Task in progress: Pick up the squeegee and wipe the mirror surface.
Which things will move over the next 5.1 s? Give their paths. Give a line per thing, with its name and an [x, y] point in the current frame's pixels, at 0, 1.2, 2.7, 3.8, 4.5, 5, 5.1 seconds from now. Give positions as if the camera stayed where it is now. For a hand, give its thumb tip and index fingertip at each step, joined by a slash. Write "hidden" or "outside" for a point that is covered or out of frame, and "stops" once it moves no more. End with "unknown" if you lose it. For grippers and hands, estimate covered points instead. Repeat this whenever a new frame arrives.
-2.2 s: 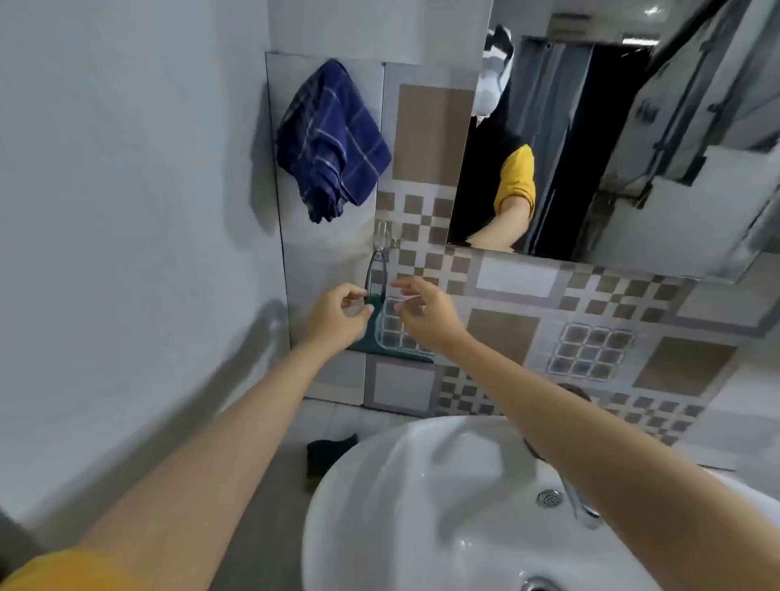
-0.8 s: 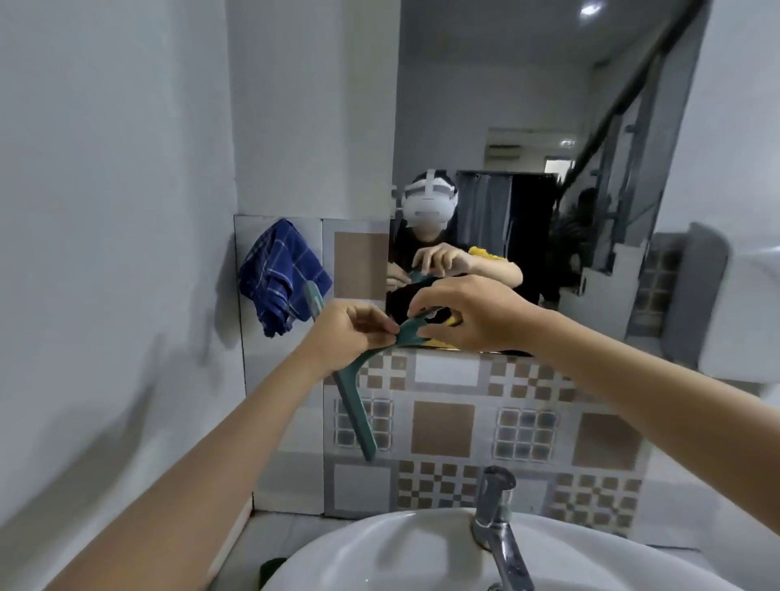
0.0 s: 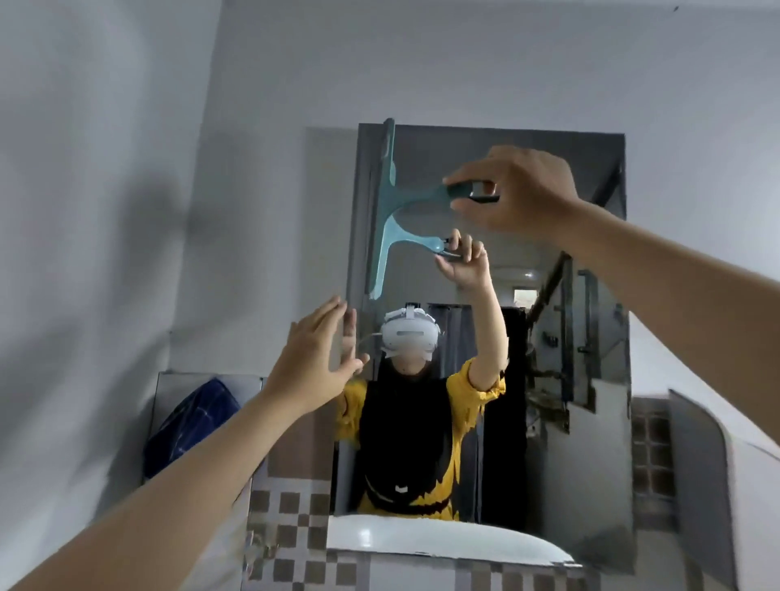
teal squeegee: [406, 197] [432, 185] [633, 207] [565, 246] [424, 268] [370, 277] [382, 283]
left hand: [364, 357]/[348, 297] [352, 368]/[350, 299] [363, 379]/[348, 302] [354, 376]/[346, 305] [358, 378]/[344, 304] [348, 398]/[337, 327] [349, 402]/[336, 328]
right hand: [455, 195]/[444, 177] [480, 180]/[470, 166] [694, 210]/[682, 202] [555, 264]/[566, 264] [414, 280]/[427, 287] [364, 305]/[379, 303] [382, 317]/[397, 312]

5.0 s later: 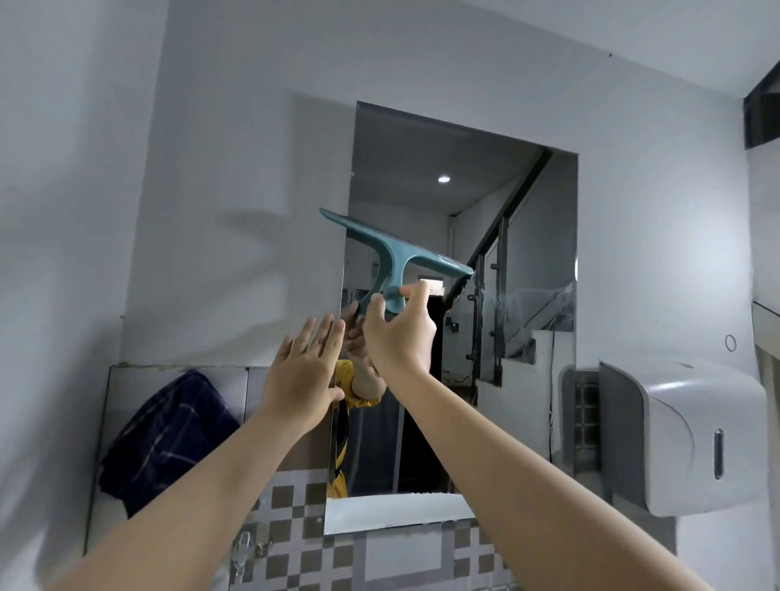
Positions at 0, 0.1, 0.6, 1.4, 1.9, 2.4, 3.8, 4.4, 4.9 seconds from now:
teal squeegee: [397, 263] [406, 269] [448, 269] [581, 305] [571, 320] [505, 327] [505, 354] [555, 366] [568, 398]
left hand: [346, 384]/[338, 313] [347, 388]/[338, 313] [342, 408]/[338, 325] [339, 408]/[333, 331] [336, 407]/[334, 325] [342, 413]/[337, 337] [336, 467]/[332, 385] stops
right hand: [382, 291]/[395, 289] [399, 303]/[411, 298] [476, 305]/[478, 284] [616, 337]/[618, 326] [573, 346]/[581, 345] [485, 333]/[497, 342] [544, 390]/[542, 367] [599, 402]/[591, 381] [589, 447]/[593, 434]

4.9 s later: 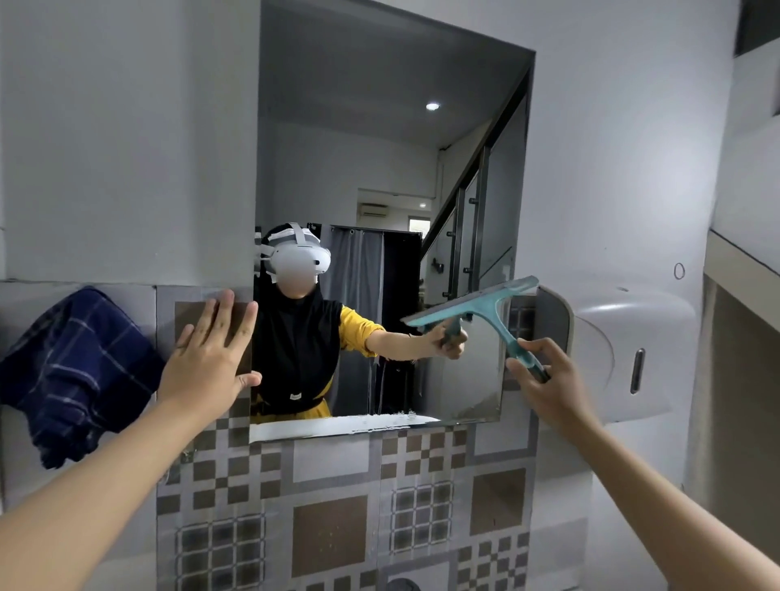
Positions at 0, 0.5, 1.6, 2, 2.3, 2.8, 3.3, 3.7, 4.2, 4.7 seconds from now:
teal squeegee: [494, 318] [456, 333] [306, 344] [349, 336] [388, 343] [476, 363] [471, 387] [453, 400] [437, 409] [381, 431]
left hand: [257, 385]/[249, 305] [264, 373]/[249, 302] [252, 422]/[246, 358] [252, 430]/[247, 368] stops
right hand: [507, 364]/[513, 352] [458, 353]/[467, 356] [315, 399]/[331, 383] [383, 385]/[391, 358] [426, 386]/[427, 357] [517, 412]/[516, 383] [484, 438]/[492, 426] [453, 439]/[462, 440] [434, 439]/[441, 441] [370, 442]/[376, 452]

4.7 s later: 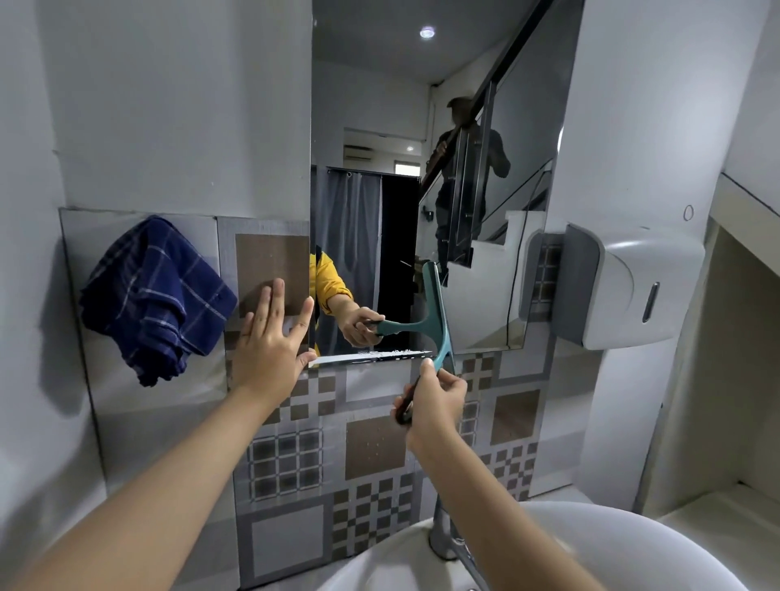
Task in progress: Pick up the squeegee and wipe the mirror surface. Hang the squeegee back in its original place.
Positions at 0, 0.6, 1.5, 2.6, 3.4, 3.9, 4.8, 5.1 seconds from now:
teal squeegee: [444, 350] [370, 363] [371, 394] [279, 473] [223, 521] [242, 482] stops
blue plaid towel: [156, 299] [156, 299] [156, 299] [156, 299] [156, 299] [156, 299] [175, 298] [156, 262]
left hand: [309, 358]/[304, 301] [302, 365]/[296, 298] [273, 383]/[272, 309] [303, 476]/[309, 465] [226, 505]/[227, 480] [174, 406]/[167, 391] [141, 220]/[155, 209] [124, 181]/[124, 159]
right hand: [426, 363]/[429, 371] [336, 383]/[348, 391] [355, 442]/[366, 440] [352, 449]/[349, 420] [237, 430]/[245, 392] [236, 364]/[237, 350] [172, 240]/[164, 221] [147, 197]/[133, 168]

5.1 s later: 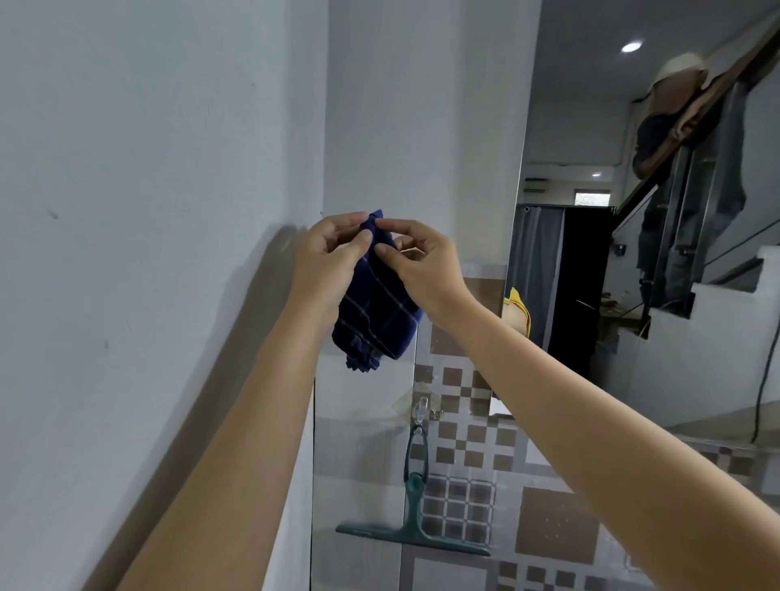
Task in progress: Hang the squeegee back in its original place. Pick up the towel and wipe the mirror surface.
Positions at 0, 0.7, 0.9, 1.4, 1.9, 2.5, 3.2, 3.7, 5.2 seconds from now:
blue plaid towel: [375, 299] [539, 322] [676, 322] outside outside outside outside outside [696, 50]
left hand: [368, 235]/[369, 218] [564, 225]/[601, 202] [700, 210]/[747, 182] [719, 155]/[685, 102] [559, 229]/[543, 128] [539, 235]/[542, 129] [547, 239]/[543, 130] [523, 231]/[534, 140] [524, 278]/[535, 179]
right hand: [380, 247]/[373, 224] [604, 275]/[634, 237] [769, 261]/[772, 211] outside outside outside outside outside [635, 83]/[630, 28]

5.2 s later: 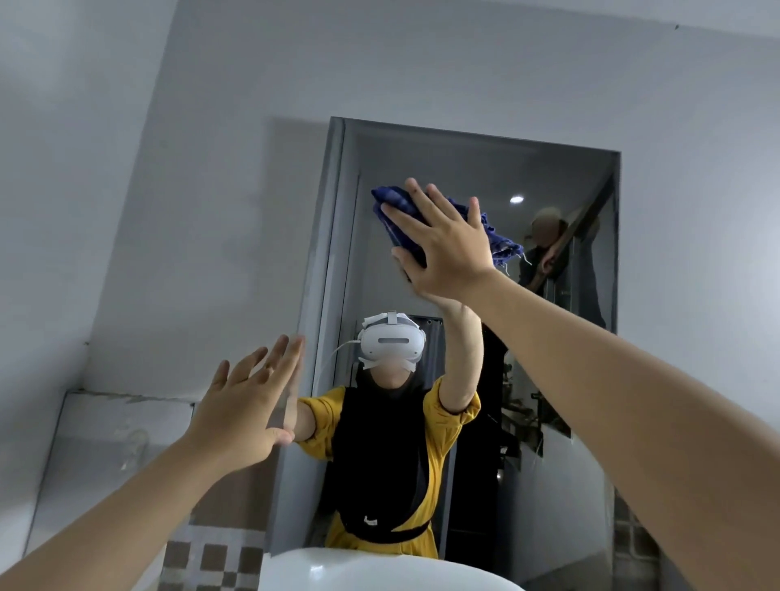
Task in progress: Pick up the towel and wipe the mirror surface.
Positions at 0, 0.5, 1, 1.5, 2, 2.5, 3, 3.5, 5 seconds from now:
blue plaid towel: [446, 229] [597, 272] [490, 284] [366, 285] [524, 303] [595, 357] [445, 366] [360, 371] [319, 438]
left hand: [302, 428]/[291, 330] [299, 423]/[287, 327] [298, 467]/[297, 363] [293, 466]/[289, 379] [293, 465]/[290, 385] [282, 453]/[270, 380] [287, 480]/[281, 404] [289, 518]/[282, 427] [274, 589]/[272, 493]
right hand: [398, 249]/[390, 207] [553, 259]/[575, 223] [449, 259]/[474, 227] [320, 303]/[311, 264] [473, 315]/[470, 272] [551, 334]/[573, 303] [400, 345]/[417, 307] [314, 397]/[300, 356] [273, 464]/[259, 410]

